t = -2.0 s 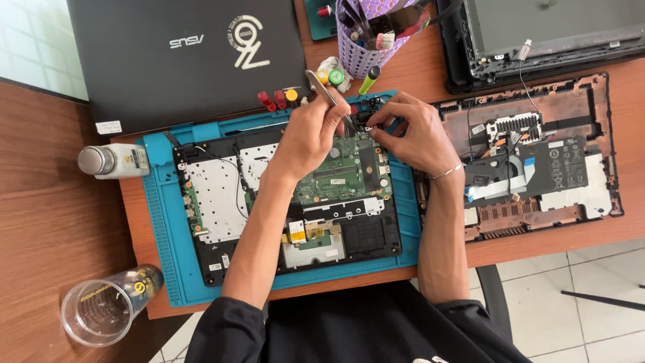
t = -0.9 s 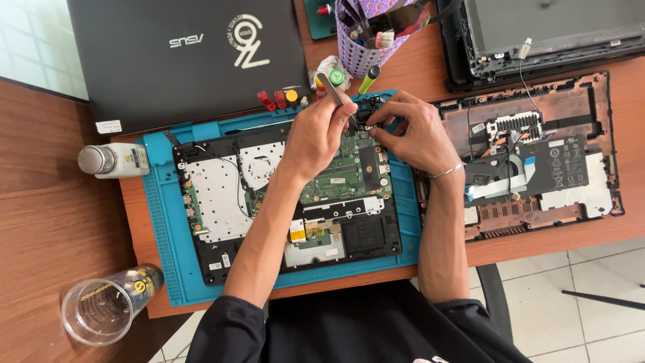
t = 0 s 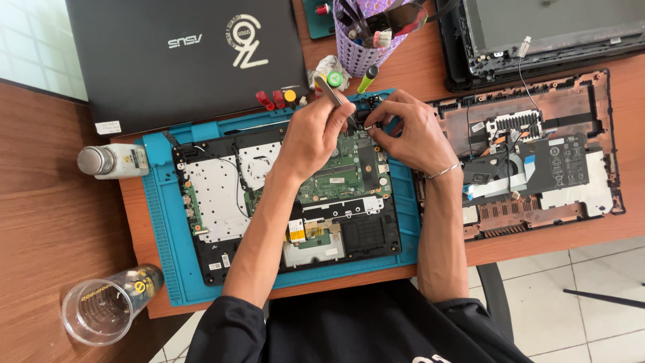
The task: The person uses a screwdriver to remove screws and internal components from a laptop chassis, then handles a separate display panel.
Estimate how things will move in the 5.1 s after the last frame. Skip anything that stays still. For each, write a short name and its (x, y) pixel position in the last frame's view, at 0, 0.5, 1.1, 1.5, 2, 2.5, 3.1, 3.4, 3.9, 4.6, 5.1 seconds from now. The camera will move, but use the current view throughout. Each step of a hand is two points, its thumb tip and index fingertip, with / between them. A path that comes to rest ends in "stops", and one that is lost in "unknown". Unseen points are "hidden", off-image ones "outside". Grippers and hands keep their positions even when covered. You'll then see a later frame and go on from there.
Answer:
right hand: (371, 131)/(371, 122) (373, 133)/(367, 124) (379, 135)/(371, 126) (379, 134)/(372, 128) (380, 135)/(373, 128) (381, 135)/(374, 128) (381, 134)/(372, 129) (384, 132)/(370, 127) (383, 131)/(370, 123) (365, 133)/(367, 125) (364, 132)/(369, 126)

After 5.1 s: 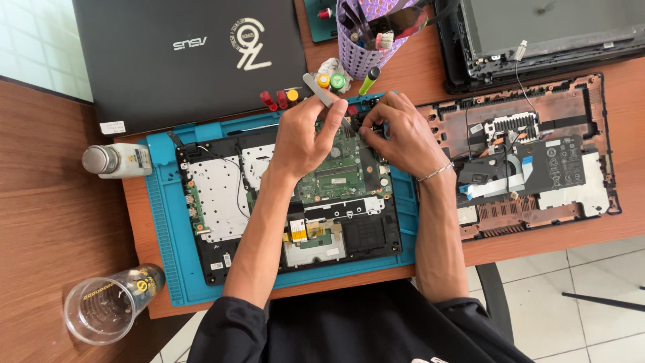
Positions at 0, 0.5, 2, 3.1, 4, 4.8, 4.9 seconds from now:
metal tweezers: (330, 103) (328, 103) (330, 101) (347, 97) (359, 77) (359, 82) (359, 83)
left hand: (343, 104)/(341, 107) (342, 104)/(341, 106) (342, 103)/(340, 105) (358, 103)/(349, 97) (365, 81)/(361, 75) (364, 85)/(360, 77) (365, 86)/(361, 77)

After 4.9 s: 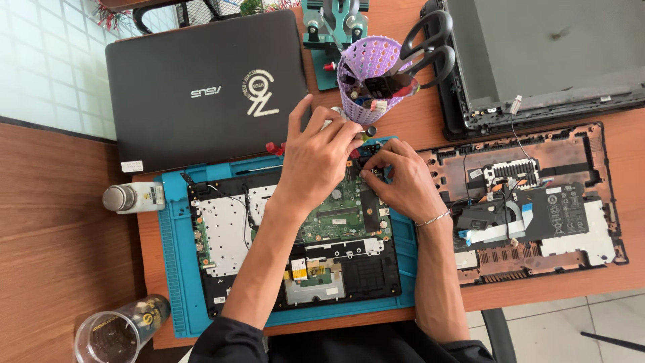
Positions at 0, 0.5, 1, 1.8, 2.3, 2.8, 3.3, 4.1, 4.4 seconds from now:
left hand: (360, 140)/(356, 133) (349, 146)/(347, 133) (342, 182)/(342, 176) (345, 182)/(348, 166) (335, 183)/(352, 174) (336, 183)/(358, 172) (335, 182)/(353, 177) stops

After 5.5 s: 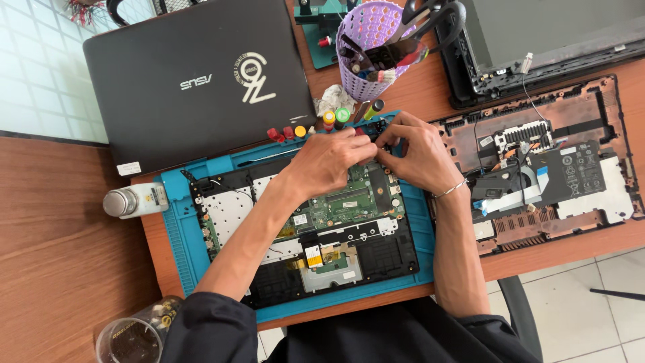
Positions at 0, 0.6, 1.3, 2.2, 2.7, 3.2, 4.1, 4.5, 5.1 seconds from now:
left hand: (348, 163)/(362, 158) (348, 162)/(366, 154) (346, 165)/(366, 156) (360, 164)/(365, 160) (358, 161)/(366, 158) (353, 162)/(370, 156) (338, 164)/(345, 149) stops

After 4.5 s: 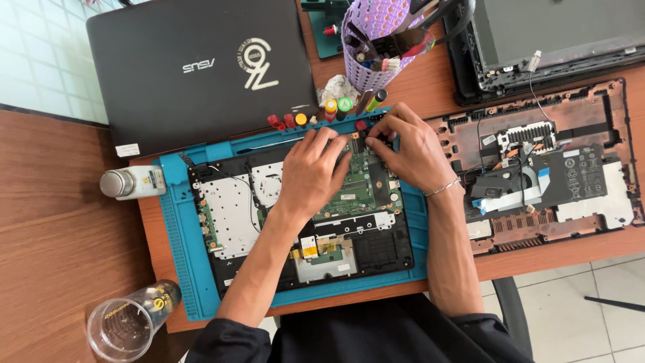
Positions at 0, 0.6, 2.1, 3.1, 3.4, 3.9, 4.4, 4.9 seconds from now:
left hand: (348, 154)/(346, 140) (348, 154)/(348, 139) (348, 154)/(347, 140) (344, 159)/(350, 148) (344, 155)/(350, 128) (331, 148)/(338, 139) (325, 145)/(330, 131) (324, 145)/(329, 128)
right hand: (368, 143)/(376, 134) (367, 150)/(375, 139) (366, 145)/(375, 137) (370, 148)/(376, 139) (369, 148)/(374, 140) (369, 153)/(363, 148) (380, 164)/(359, 156) (378, 161)/(349, 159)

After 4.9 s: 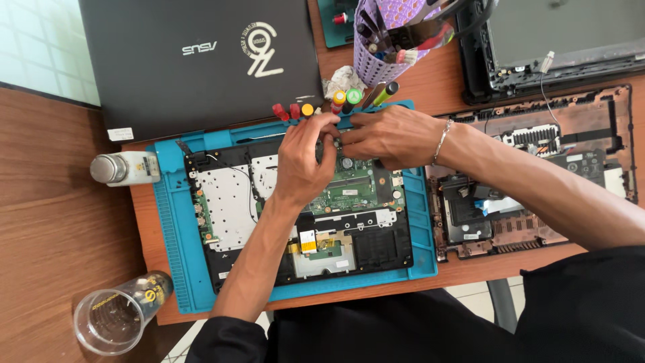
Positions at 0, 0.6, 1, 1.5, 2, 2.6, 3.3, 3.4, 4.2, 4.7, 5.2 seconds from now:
left hand: (327, 136)/(335, 119) (324, 137)/(332, 116) (325, 135)/(332, 117) (324, 135)/(333, 117) (325, 135)/(333, 118) (326, 135)/(334, 118) (334, 139)/(342, 122) (344, 145)/(352, 128) (358, 142)/(374, 135) (368, 150)/(373, 150) (364, 151)/(369, 152)
right hand: (380, 156)/(352, 152) (379, 154)/(357, 147) (381, 144)/(374, 132) (373, 143)/(380, 130) (372, 139)/(380, 129) (368, 144)/(378, 135) (369, 141)/(379, 134) (370, 140)/(379, 134) (381, 137)/(383, 131) stops

